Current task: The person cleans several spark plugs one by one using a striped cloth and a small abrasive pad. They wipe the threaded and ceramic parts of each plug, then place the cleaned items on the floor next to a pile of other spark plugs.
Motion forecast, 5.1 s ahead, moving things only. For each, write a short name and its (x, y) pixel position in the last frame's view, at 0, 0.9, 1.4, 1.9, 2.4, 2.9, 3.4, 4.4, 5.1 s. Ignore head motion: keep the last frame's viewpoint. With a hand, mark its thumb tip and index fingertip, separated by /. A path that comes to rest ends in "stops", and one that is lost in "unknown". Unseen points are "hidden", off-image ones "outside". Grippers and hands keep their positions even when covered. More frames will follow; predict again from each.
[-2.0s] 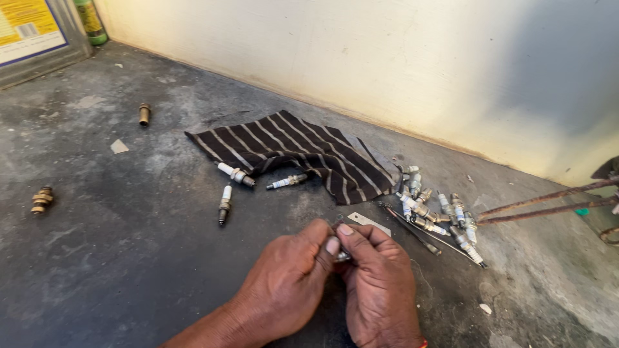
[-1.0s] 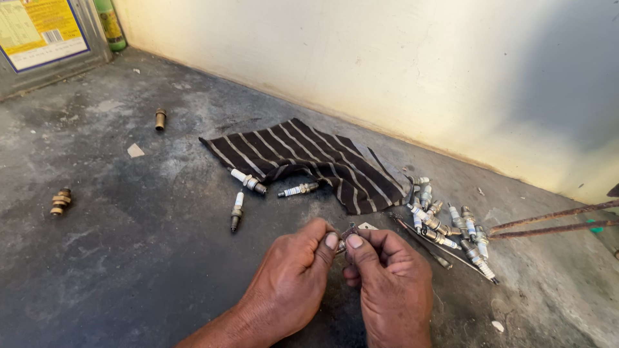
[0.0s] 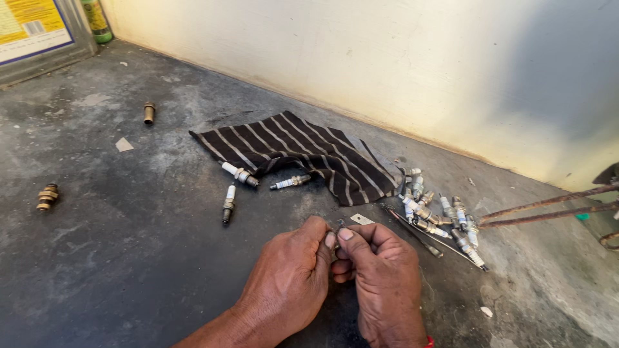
white spark plug with blue markings: (335, 251) (333, 232) (332, 239) (335, 243) (340, 249) (333, 240) (343, 236) (334, 230) (335, 233)
small dark abrasive pad: (339, 230) (360, 224) (343, 226) (367, 216) (344, 228) (356, 222) (367, 219) (359, 221) (354, 221)
left hand: (333, 238)/(327, 251) (333, 230)/(329, 241) (326, 220)/(326, 253) (331, 226)/(319, 255) (340, 237)/(328, 258) (330, 221)/(323, 254) (335, 231)/(346, 243) (330, 222)/(343, 227) (327, 218)/(334, 231)
right hand: (344, 231)/(341, 236) (368, 223)/(363, 219) (351, 228)/(345, 223) (370, 216)/(363, 220) (347, 226)/(344, 234) (363, 222)/(358, 225) (371, 217)/(368, 216) (362, 228)/(357, 219) (357, 228)/(350, 222)

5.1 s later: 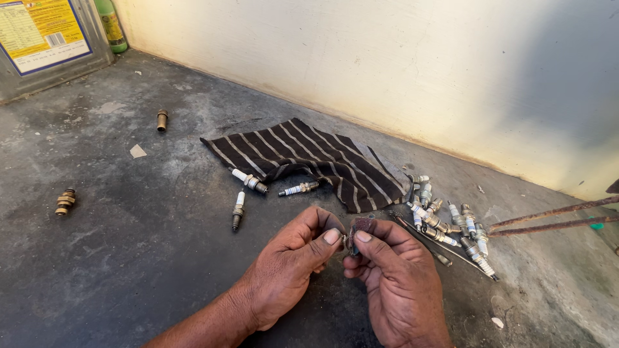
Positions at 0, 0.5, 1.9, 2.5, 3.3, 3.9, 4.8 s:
white spark plug with blue markings: (343, 241) (346, 241) (344, 245) (330, 228) (326, 252) (344, 263) (343, 268)
small dark abrasive pad: (362, 229) (360, 230) (358, 233) (339, 239) (342, 236) (386, 224) (385, 226)
left hand: (334, 226)/(342, 239) (343, 233)/(346, 242) (336, 233)/(338, 243) (325, 215)/(332, 228) (322, 220)/(334, 233) (341, 263)/(350, 249) (205, 211)/(258, 195)
right hand: (365, 236)/(358, 229) (355, 238)/(354, 230) (355, 237)/(354, 234) (343, 245)/(341, 242) (343, 241)/(339, 237) (385, 229)/(386, 223) (385, 230)/(383, 225)

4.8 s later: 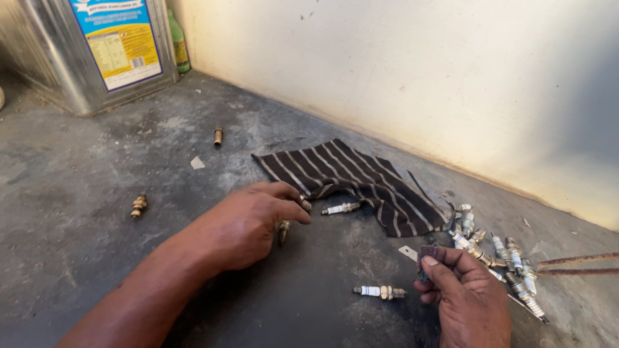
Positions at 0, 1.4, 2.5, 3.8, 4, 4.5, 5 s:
slim spark plug with dark threads: (283, 230) (389, 275) (379, 276) (351, 259) (355, 270) stops
thick white spark plug: (304, 203) (304, 203) (304, 203) (304, 203) (304, 203) (307, 207) (362, 242)
left hand: (263, 227)/(308, 216) (394, 289)/(395, 270) (387, 293)/(388, 273) (358, 278)/(346, 266) (356, 270)/(342, 255) (300, 208)/(309, 198) (363, 247)/(379, 240)

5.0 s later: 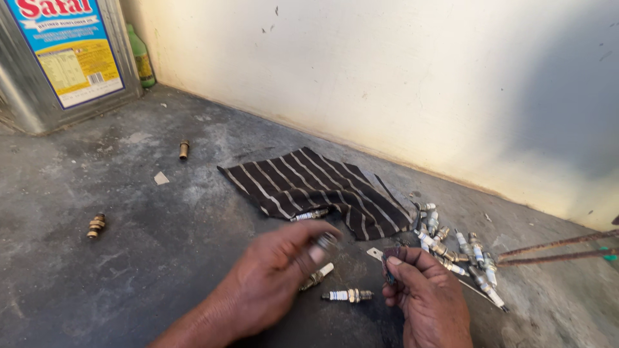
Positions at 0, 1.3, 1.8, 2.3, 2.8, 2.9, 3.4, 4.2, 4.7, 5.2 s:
thick white spark plug: (321, 246) (342, 281) (322, 269) (332, 283) stops
spark plug with blue lettering: (309, 215) (309, 215) (309, 215) (309, 215) (324, 204) (325, 205) (336, 209) (362, 233) (358, 231) (356, 231)
left hand: (323, 251)/(340, 242) (357, 301)/(358, 272) (332, 280)/(327, 261) (319, 235)/(319, 222) (311, 219)/(318, 194) (309, 218)/(315, 198) (322, 209)/(314, 207) (354, 238)/(370, 226) (354, 246)/(367, 236) (352, 232)/(363, 236)

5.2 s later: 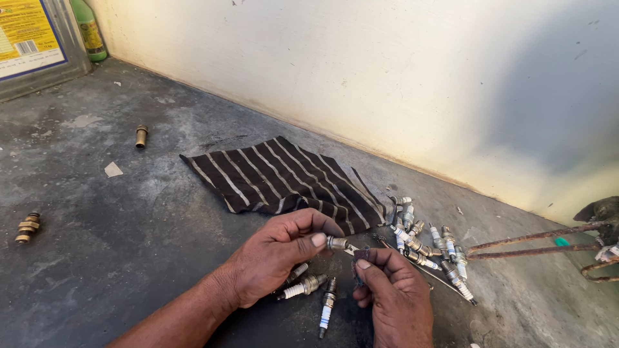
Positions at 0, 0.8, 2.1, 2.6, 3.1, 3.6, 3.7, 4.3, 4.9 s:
spark plug with blue lettering: (333, 243) (313, 234) (315, 236) (327, 239) (323, 238) hidden hidden hidden (307, 261)
small dark abrasive pad: (363, 259) (354, 228) (352, 229) (345, 227) (352, 227) (338, 230) (338, 227) (347, 227) (340, 224)
left hand: (326, 234)/(338, 237) (315, 214)/(320, 246) (315, 215)/(329, 243) (331, 225)/(327, 251) (324, 220)/(318, 248) (327, 232)/(310, 245) (325, 233)/(310, 244) (332, 238)/(318, 242) (323, 229)/(310, 246)
right hand: (361, 263)/(360, 257) (358, 230)/(350, 231) (356, 228)/(343, 229) (344, 230)/(338, 234) (355, 228)/(345, 232) (340, 233)/(331, 242) (338, 231)/(331, 248) (345, 228)/(341, 249) (338, 230)/(328, 241)

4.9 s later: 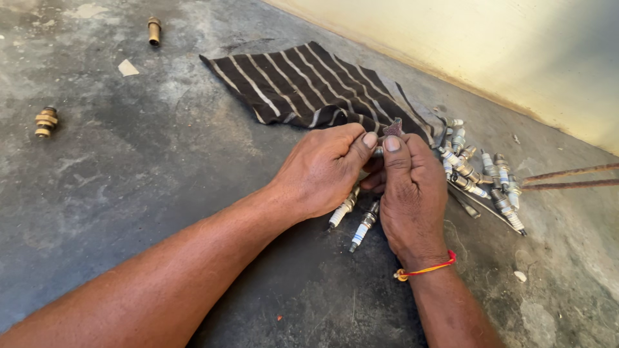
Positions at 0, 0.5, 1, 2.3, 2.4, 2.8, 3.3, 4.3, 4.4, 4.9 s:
spark plug with blue lettering: (377, 152) (377, 151) (376, 150) (369, 137) (348, 111) (308, 71) (300, 83) hidden hidden hidden
small dark abrasive pad: (394, 130) (388, 139) (391, 134) (421, 132) (481, 127) (426, 170) hidden hidden hidden hidden
dark striped cloth: (319, 89) (319, 89) (319, 89) (319, 89) (319, 89) (319, 89) (298, 69) (368, 202) (361, 198) (366, 206)
left hand: (373, 135)/(353, 156) (384, 157)/(363, 161) (373, 134)/(351, 155) (375, 136)/(366, 128) (356, 115)/(346, 107) (305, 68)/(305, 85) (307, 76)/(301, 67) (370, 136)/(374, 159) (374, 149)/(382, 168) (380, 148)/(380, 169)
right hand: (392, 137)/(375, 150) (392, 140)/(379, 166) (393, 139)/(377, 156) (423, 135)/(411, 141) (474, 130)/(460, 135) (449, 140)/(464, 134) (339, 111)/(349, 92) (397, 182)/(389, 164) (392, 185)/(390, 163) (382, 173)/(397, 166)

